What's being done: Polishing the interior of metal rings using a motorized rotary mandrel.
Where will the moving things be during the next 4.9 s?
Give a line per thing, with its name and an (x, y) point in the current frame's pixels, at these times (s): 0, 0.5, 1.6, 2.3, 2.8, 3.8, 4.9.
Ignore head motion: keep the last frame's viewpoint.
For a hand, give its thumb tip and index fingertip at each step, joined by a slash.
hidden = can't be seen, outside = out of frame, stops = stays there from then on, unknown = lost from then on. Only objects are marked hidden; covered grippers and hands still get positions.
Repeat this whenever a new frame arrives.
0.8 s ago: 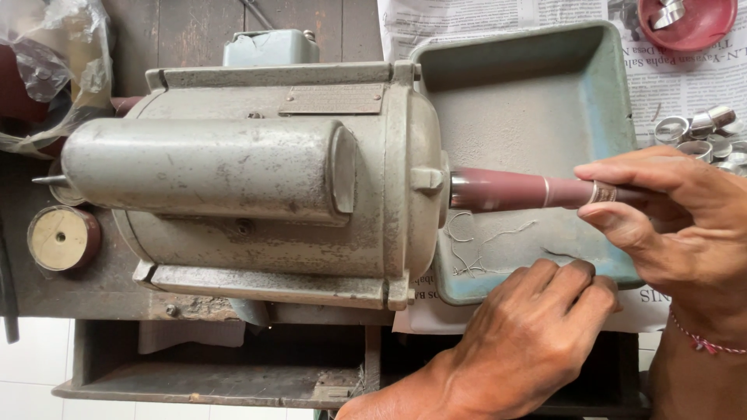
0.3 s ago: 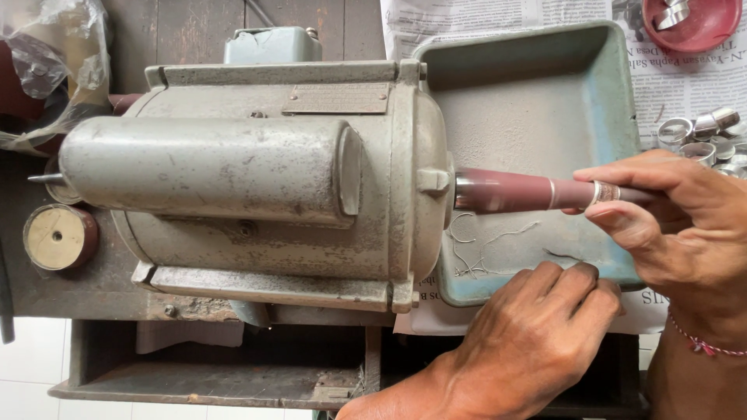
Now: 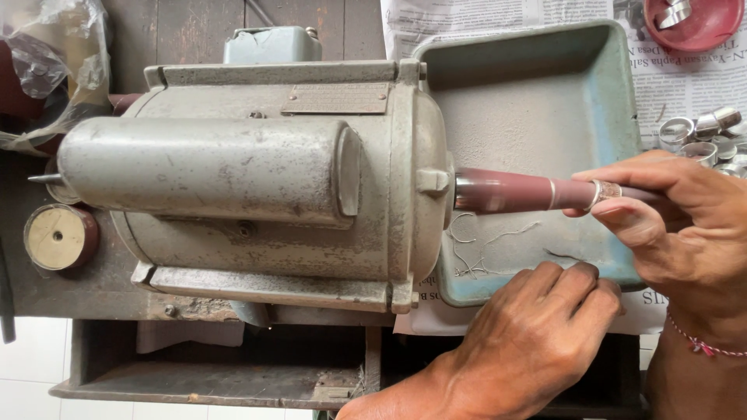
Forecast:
wide silver ring: (607, 194) (601, 193) (612, 194) (613, 200) (615, 198) (646, 204) (611, 197)
right hand: (600, 194)/(584, 182) (602, 187)/(595, 187) (593, 202)/(597, 175) (600, 215)/(619, 182) (606, 212)/(612, 179) (638, 219)/(654, 184) (595, 215)/(639, 191)

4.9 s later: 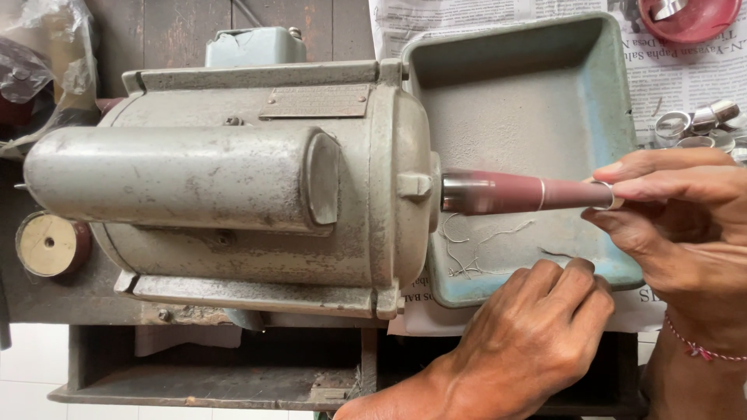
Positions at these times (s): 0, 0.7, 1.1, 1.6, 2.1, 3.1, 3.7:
wide silver ring: (605, 195) (613, 196) (604, 195) (721, 187) (697, 248) (718, 206) (741, 221)
left hand: (589, 293)/(586, 305) (584, 292)/(587, 297) (582, 291)/(588, 298) (577, 292)/(586, 298) (607, 293)/(589, 309) (619, 296)/(592, 309) (618, 297)/(595, 303)
right hand: (589, 214)/(633, 189) (603, 207)/(610, 176) (593, 216)/(612, 178) (693, 206)/(723, 178) outside/(697, 220) (733, 228)/(729, 174) outside/(746, 190)

